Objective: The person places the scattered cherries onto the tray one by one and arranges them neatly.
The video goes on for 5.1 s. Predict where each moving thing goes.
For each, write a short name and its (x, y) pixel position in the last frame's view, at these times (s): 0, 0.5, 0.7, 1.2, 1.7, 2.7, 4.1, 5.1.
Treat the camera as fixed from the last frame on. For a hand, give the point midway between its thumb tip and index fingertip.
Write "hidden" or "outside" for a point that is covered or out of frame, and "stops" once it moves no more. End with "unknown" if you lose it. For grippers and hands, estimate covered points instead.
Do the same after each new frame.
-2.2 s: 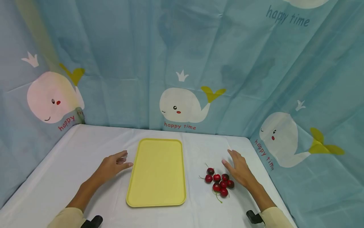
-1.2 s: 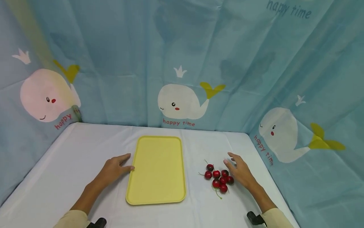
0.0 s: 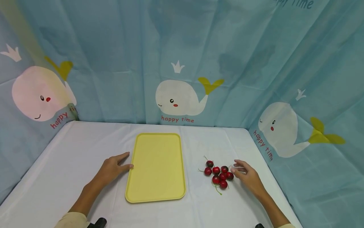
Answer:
red cherry with stem: (230, 176) (230, 176) (229, 176) (229, 175) (231, 175) (234, 169) (217, 166) (206, 167)
right hand: (230, 166) (229, 171) (229, 173) (226, 175) (227, 177) (230, 170) (213, 167) (202, 168)

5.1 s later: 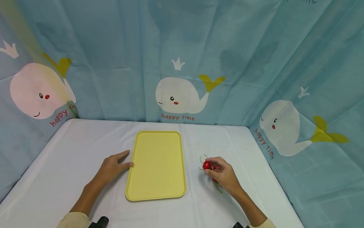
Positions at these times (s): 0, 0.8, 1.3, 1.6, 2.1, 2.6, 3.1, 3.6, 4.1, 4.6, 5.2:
red cherry with stem: (206, 165) (196, 168) (191, 168) (188, 168) (183, 167) (179, 167) (174, 167) (169, 168) (164, 167) (160, 165) (154, 170)
right hand: (202, 167) (191, 170) (186, 170) (182, 170) (178, 169) (174, 169) (168, 168) (163, 169) (158, 168) (154, 167) (148, 172)

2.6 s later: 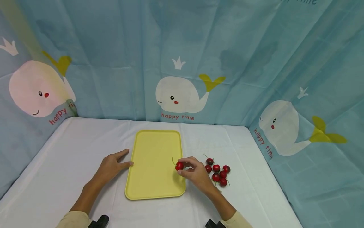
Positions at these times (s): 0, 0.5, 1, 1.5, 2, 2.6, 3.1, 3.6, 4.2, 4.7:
red cherry with stem: (179, 167) (174, 166) (169, 167) (163, 166) (160, 164) (154, 169) (149, 175) (145, 183) (145, 186) (144, 187)
right hand: (174, 168) (168, 168) (163, 169) (158, 167) (154, 166) (147, 171) (142, 178) (138, 186) (137, 191) (137, 190)

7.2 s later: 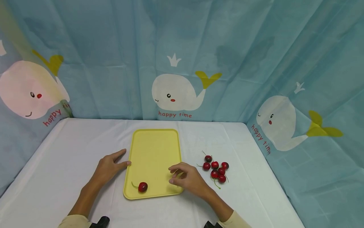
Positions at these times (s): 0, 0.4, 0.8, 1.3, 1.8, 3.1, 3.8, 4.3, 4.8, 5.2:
right hand: (165, 177) (171, 174) (177, 173) (186, 173) (195, 171) (213, 172) (218, 174) (218, 177) (217, 179) (217, 180)

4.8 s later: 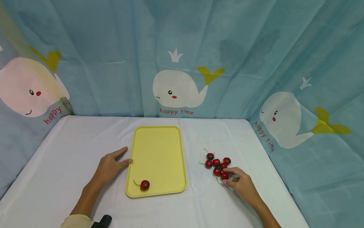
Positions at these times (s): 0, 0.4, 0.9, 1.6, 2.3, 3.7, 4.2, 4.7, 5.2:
red cherry with stem: (225, 176) (225, 176) (225, 175) (220, 174) (213, 172) (198, 169) (192, 168) (187, 168) (179, 170)
right hand: (220, 178) (220, 179) (219, 177) (215, 175) (208, 174) (193, 171) (187, 170) (181, 170) (174, 171)

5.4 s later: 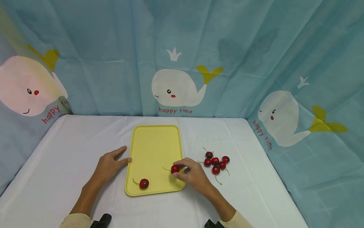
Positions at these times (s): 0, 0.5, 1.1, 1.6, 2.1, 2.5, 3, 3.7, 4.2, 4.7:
red cherry with stem: (175, 169) (168, 172) (161, 172) (155, 173) (151, 171) (149, 170) stops
right hand: (169, 171) (161, 174) (154, 175) (148, 175) (143, 174) (142, 172) stops

